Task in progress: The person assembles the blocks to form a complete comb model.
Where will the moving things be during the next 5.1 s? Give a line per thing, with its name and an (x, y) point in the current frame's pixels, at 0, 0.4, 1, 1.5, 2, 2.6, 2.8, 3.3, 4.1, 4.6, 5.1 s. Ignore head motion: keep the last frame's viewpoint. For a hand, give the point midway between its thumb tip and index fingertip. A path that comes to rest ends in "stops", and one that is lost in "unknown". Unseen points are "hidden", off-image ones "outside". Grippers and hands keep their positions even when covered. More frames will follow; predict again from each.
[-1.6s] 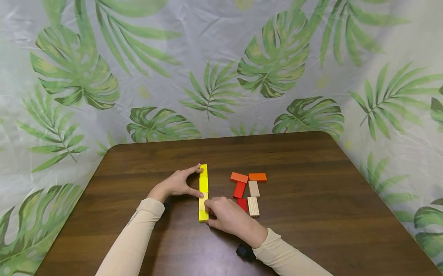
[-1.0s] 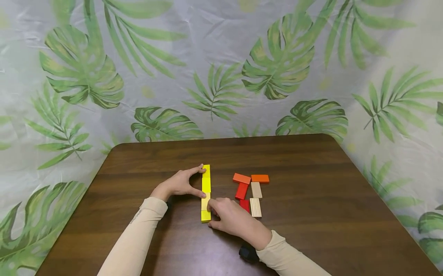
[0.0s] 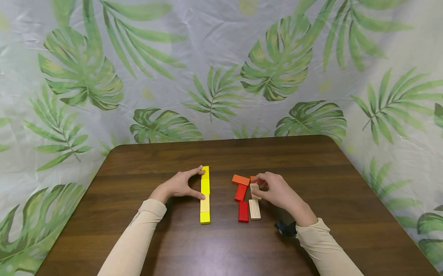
plain light wooden block: (255, 191) (255, 191) (255, 191) (255, 191) (255, 191) (256, 191) (256, 191) (258, 192) (258, 188) (243, 194) (232, 206)
right hand: (256, 188) (261, 189) (263, 191) (262, 192) (262, 192) (262, 192) (262, 192) (264, 193) (265, 190) (251, 197) (239, 208)

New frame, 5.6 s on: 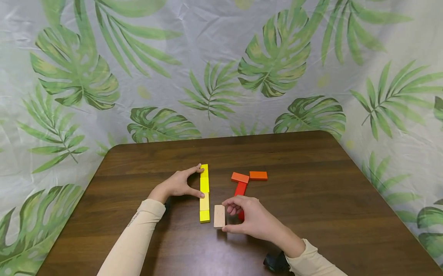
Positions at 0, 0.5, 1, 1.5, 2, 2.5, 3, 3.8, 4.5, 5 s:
plain light wooden block: (219, 216) (209, 226) (206, 229) (205, 233) (206, 231) (205, 232) (205, 233) (205, 233) (206, 234) (206, 230)
right hand: (227, 217) (216, 225) (213, 229) (212, 233) (213, 231) (212, 232) (212, 233) (212, 234) (212, 234) (213, 230)

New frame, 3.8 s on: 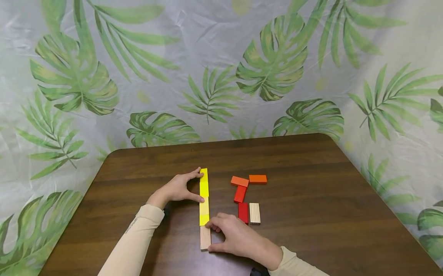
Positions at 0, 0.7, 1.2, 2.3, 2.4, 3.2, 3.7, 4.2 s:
left hand: (210, 185) (209, 186) (209, 184) (208, 200) (208, 204) (209, 218) stops
right hand: (212, 238) (212, 238) (213, 235) (232, 222) (239, 218) (262, 210) (261, 212) (259, 213)

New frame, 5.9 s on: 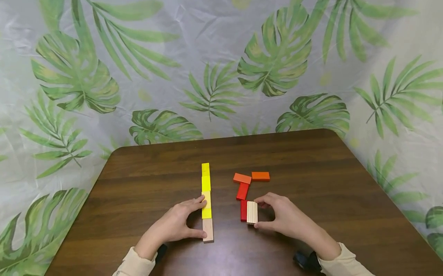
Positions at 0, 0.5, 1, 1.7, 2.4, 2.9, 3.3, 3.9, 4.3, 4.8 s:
striped wood-grain block: (252, 212) (237, 227) (226, 241) (214, 256) (210, 253) stops
right hand: (259, 214) (244, 227) (233, 241) (220, 255) (216, 254) (216, 254) stops

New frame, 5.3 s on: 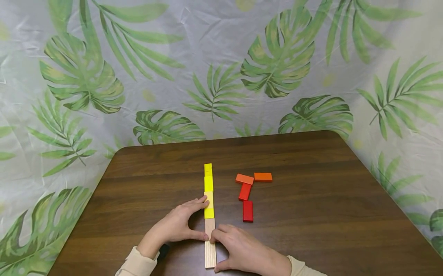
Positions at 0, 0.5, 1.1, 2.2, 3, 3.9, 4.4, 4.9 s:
light orange block: (244, 179) (244, 179) (244, 179) (244, 179) (244, 179) (244, 179) (243, 177) (231, 165)
right hand: (218, 258) (218, 258) (218, 258) (246, 204) (254, 178) (253, 179) (252, 176) (240, 166)

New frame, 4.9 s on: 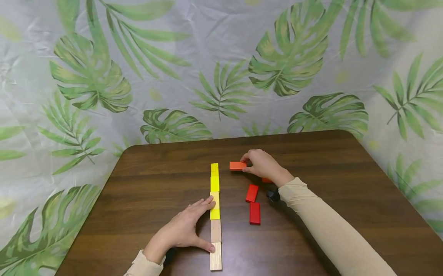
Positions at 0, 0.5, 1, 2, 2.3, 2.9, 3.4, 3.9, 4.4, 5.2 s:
light orange block: (238, 166) (230, 165) (227, 165) stops
right hand: (247, 167) (239, 165) (235, 166) (234, 166) (238, 165) (254, 169) (270, 173) (280, 177) stops

